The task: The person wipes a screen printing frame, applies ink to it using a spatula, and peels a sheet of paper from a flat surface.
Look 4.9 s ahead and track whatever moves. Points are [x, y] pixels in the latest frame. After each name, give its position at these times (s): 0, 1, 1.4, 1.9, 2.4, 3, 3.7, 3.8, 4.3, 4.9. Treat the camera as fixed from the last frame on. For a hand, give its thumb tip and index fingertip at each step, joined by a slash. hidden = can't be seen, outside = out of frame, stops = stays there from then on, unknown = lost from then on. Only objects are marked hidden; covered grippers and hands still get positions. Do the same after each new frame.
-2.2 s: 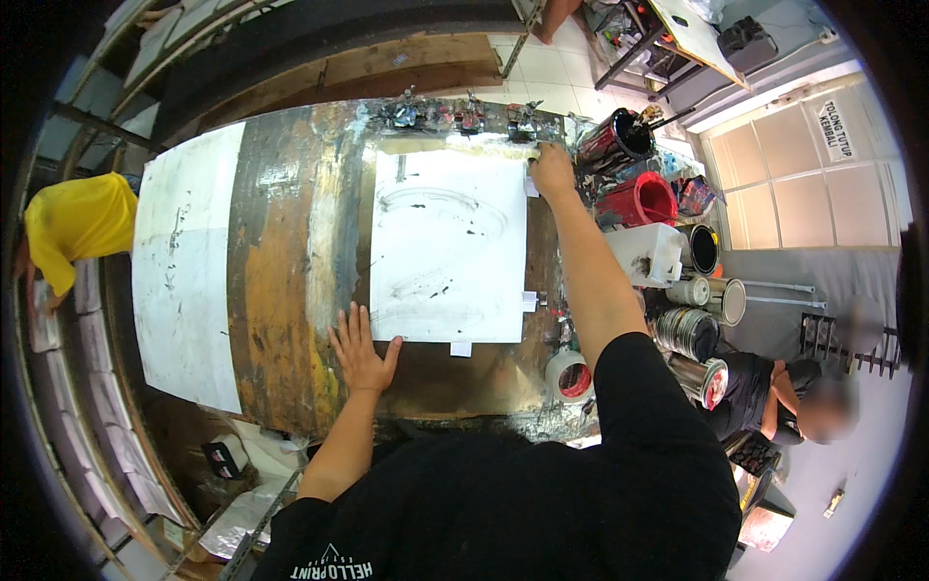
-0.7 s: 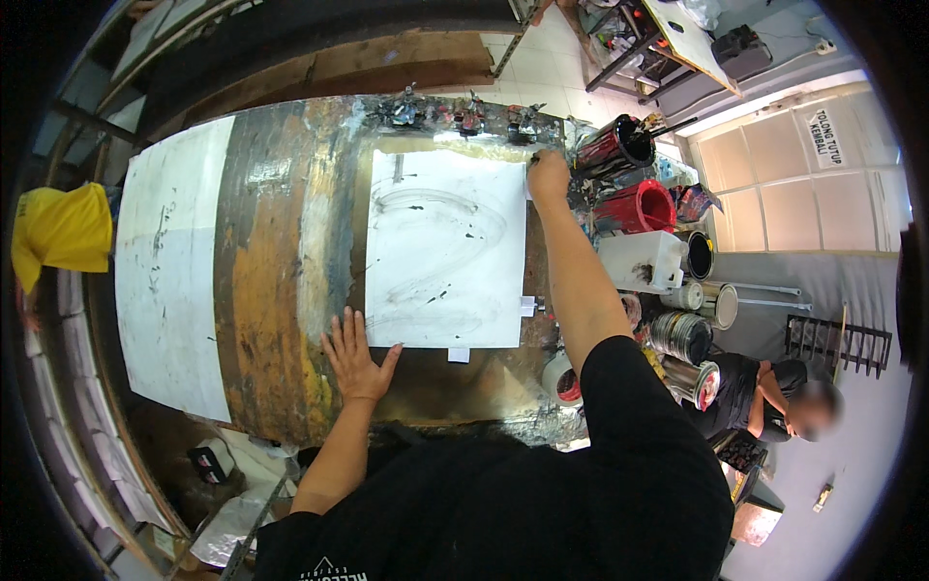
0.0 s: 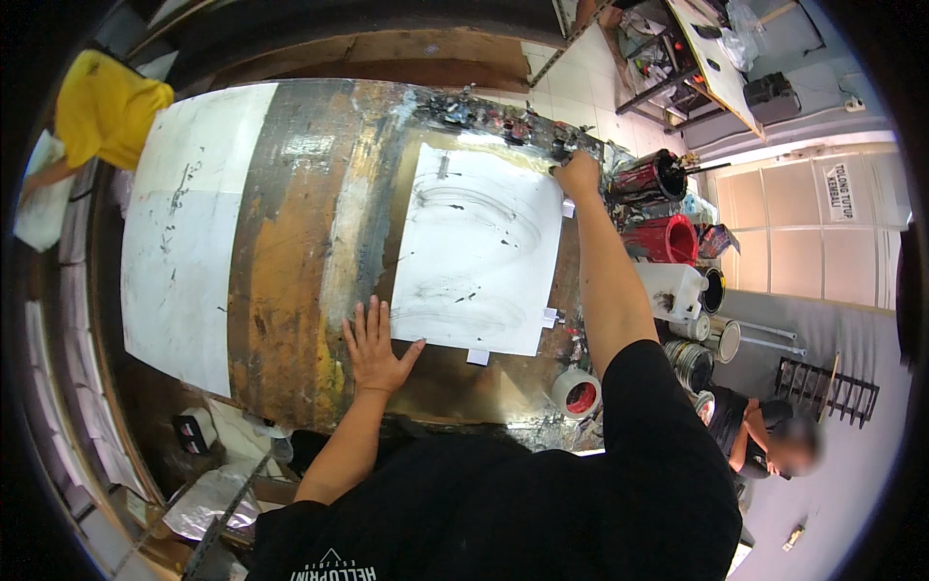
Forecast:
ink-smudged white paper sheet: [476, 250] [426, 299] [430, 356] [509, 363] [491, 267] [479, 246] [429, 286] [430, 294] [435, 303] [522, 367]
small white paper tab: [478, 356] [478, 356] [478, 356] [478, 356] [478, 356] [471, 334] [567, 324] [559, 298] stops
left hand: [421, 342]/[381, 303] [417, 334]/[386, 301] [404, 333]/[361, 299] [391, 346]/[381, 335] [385, 294]/[380, 289] [380, 310]/[375, 304] [357, 364]/[354, 356] [360, 374]/[357, 365] [395, 402]/[386, 402] [567, 489]/[533, 490]
right hand: [560, 167]/[569, 163] [483, 283]/[490, 284] [533, 433]/[549, 427] [670, 413]/[686, 407] [563, 392]/[600, 374] [473, 346]/[482, 338] [576, 331]/[575, 318] [569, 301]/[565, 289] [587, 301]/[598, 285] [616, 404]/[620, 395]

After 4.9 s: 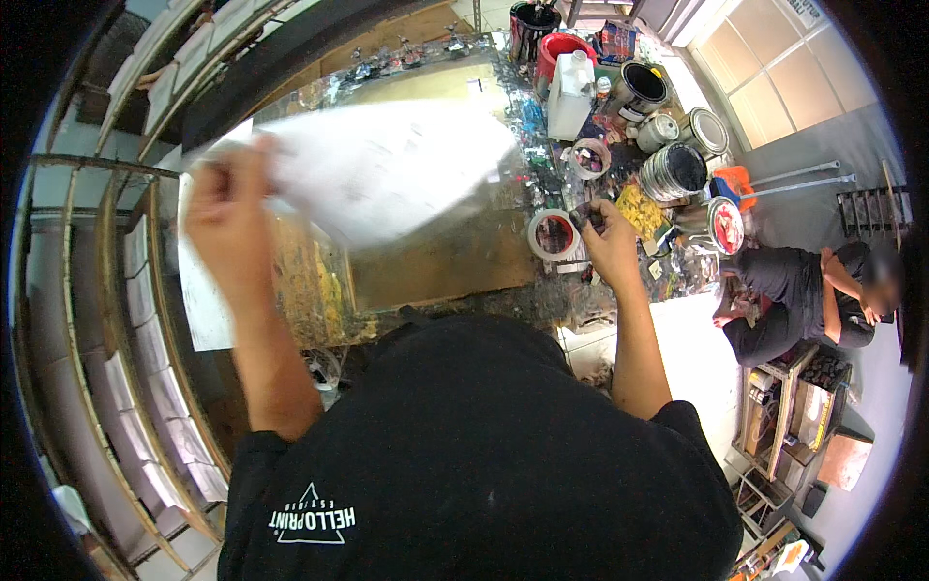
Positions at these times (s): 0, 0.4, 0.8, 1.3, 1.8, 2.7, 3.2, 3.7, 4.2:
ink-smudged white paper sheet: [380, 167] [272, 208] [258, 254] [235, 279] [266, 363] [307, 391] hidden hidden hidden
left hand: [270, 138]/[272, 160] [149, 180]/[153, 191] [196, 239]/[196, 236] [191, 444]/[196, 416] [247, 364]/[256, 348] [282, 389]/[297, 387] [315, 363]/[303, 367] [328, 363]/[324, 367] [315, 367]/[311, 369]
right hand: [585, 223]/[588, 214] [496, 195]/[511, 118] [300, 233]/[248, 165] [218, 223]/[212, 231] [277, 355]/[246, 355] [311, 376]/[293, 362] [438, 267]/[444, 244] [493, 201]/[489, 181] [492, 197]/[484, 182]

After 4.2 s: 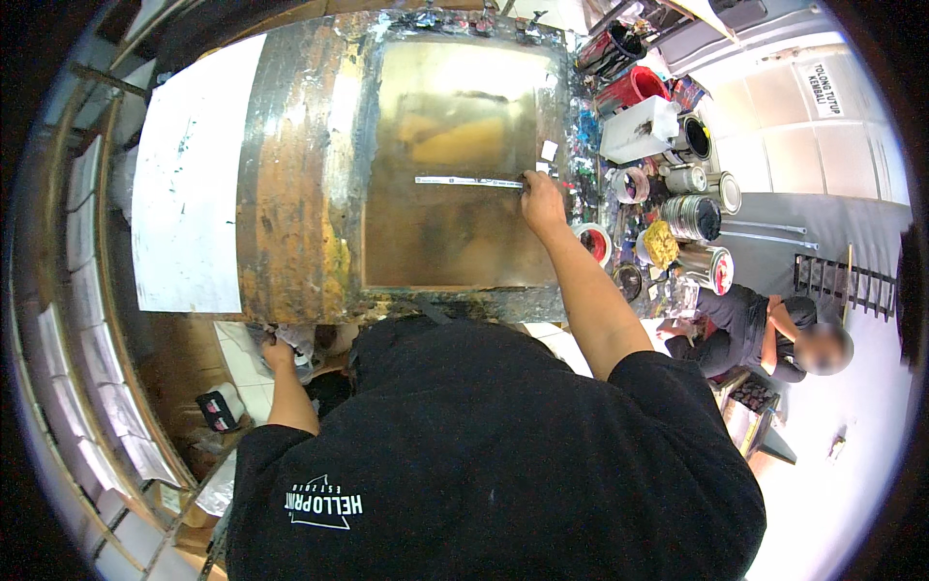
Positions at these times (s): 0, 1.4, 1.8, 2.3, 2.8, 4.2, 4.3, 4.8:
narrow white tape strip: [470, 182] [470, 182] [464, 182] [469, 180] [447, 183] [361, 306] [342, 333] [353, 315]
left hand: [279, 336]/[273, 337] [334, 351]/[332, 356] [330, 365]/[333, 380] [334, 356]/[340, 368] [341, 360]/[343, 369] [349, 203]/[405, 206] [359, 207]/[410, 215] [327, 253]/[381, 231]
right hand: [531, 194]/[526, 176] [531, 182]/[529, 176] [517, 174]/[519, 175] [520, 172]/[524, 167] [485, 183]/[491, 186] [447, 317]/[432, 306] [423, 299]/[404, 291] [391, 270]/[382, 260]

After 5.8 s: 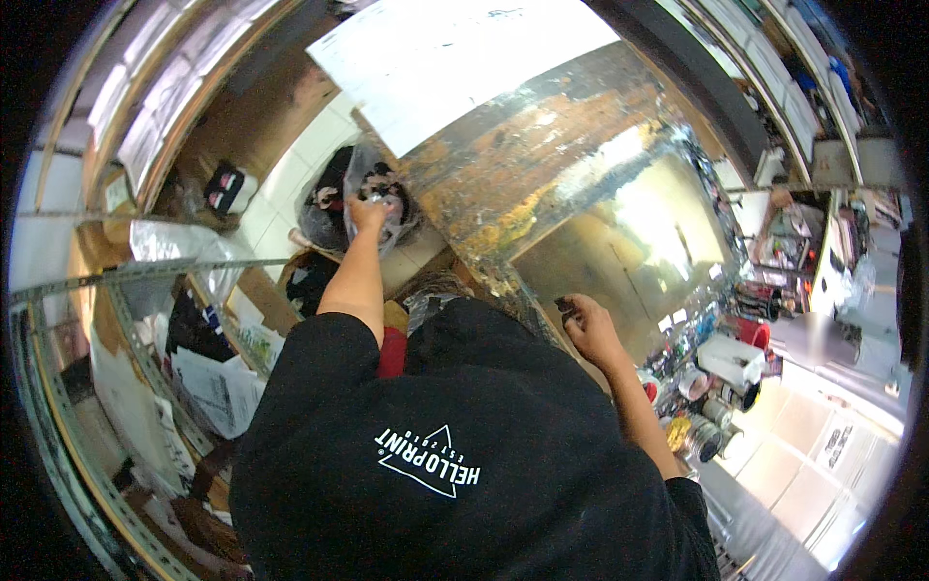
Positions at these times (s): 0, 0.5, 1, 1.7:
left hand: [380, 201]/[361, 190] [372, 185]/[363, 184] [376, 177]/[369, 177] [379, 289]/[375, 287]
right hand: [571, 321]/[564, 305] [576, 387]/[580, 373] [571, 419]/[578, 407] [571, 339]/[570, 324]

